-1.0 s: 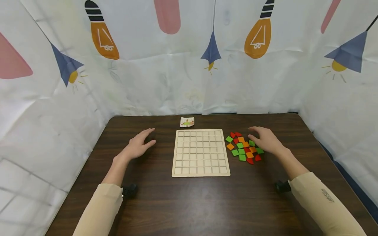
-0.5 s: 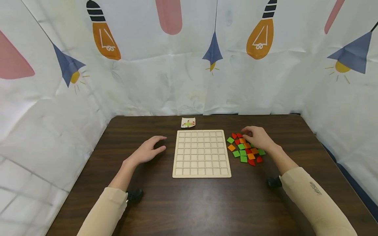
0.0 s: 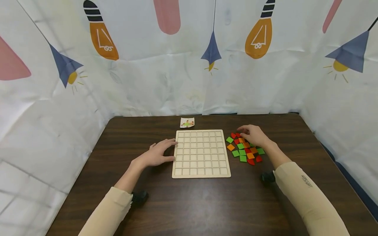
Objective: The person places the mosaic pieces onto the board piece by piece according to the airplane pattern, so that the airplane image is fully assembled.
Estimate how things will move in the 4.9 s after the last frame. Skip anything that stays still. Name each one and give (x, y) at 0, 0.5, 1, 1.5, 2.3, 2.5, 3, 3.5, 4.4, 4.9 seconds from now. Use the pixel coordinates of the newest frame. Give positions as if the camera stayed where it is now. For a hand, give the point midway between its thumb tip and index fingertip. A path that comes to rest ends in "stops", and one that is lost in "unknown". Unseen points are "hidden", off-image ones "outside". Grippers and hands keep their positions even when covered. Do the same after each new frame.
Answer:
red quarter-circle tile: (238, 135) (238, 135) (238, 135) (238, 134) (238, 133) (238, 133) (239, 132) (234, 132) (225, 137) (222, 140)
right hand: (235, 133) (234, 135) (234, 136) (232, 135) (232, 135) (232, 135) (233, 135) (229, 134) (221, 137) (218, 141)

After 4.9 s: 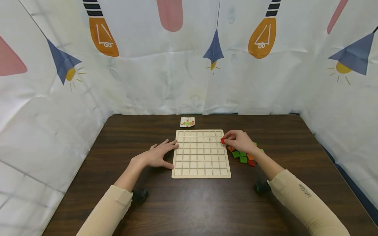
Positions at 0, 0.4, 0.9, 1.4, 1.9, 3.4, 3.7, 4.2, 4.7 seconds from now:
right hand: (219, 141) (217, 143) (217, 145) (216, 145) (216, 147) (230, 143) (236, 141) (240, 141) (239, 140)

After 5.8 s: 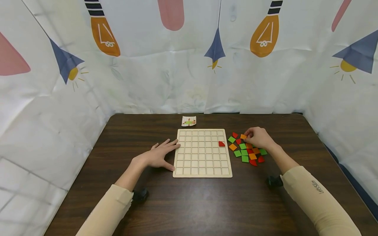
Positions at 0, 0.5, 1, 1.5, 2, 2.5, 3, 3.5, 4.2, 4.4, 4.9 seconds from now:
orange square tile: (243, 136) (243, 134) (239, 135) (231, 140) (226, 145) (224, 148) stops
right hand: (240, 139) (240, 136) (236, 137) (227, 142) (222, 147) (220, 149) (219, 152) (219, 151) (232, 144) (234, 142) (235, 142)

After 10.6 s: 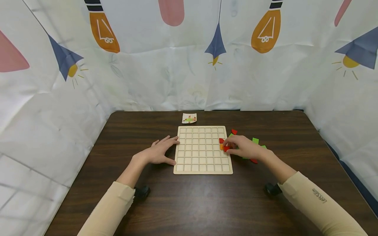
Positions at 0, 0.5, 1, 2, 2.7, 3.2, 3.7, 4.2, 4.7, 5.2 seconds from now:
orange square tile: (233, 144) (233, 144) (233, 144) (233, 144) (233, 144) (233, 144) (232, 142) (232, 140) (229, 141) (222, 144)
right hand: (220, 152) (218, 155) (217, 155) (219, 154) (226, 148) (228, 145) (229, 144) (229, 143) (225, 144) (219, 146)

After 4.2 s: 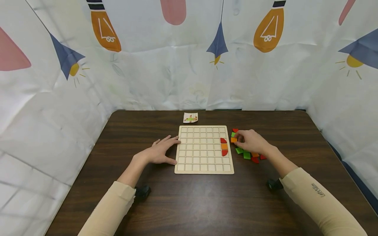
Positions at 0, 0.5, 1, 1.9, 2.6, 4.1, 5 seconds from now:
orange square tile: (234, 140) (231, 141) (223, 144) (219, 145) stops
right hand: (230, 142) (227, 143) (220, 146) (215, 146) (213, 147) (214, 146) (233, 142)

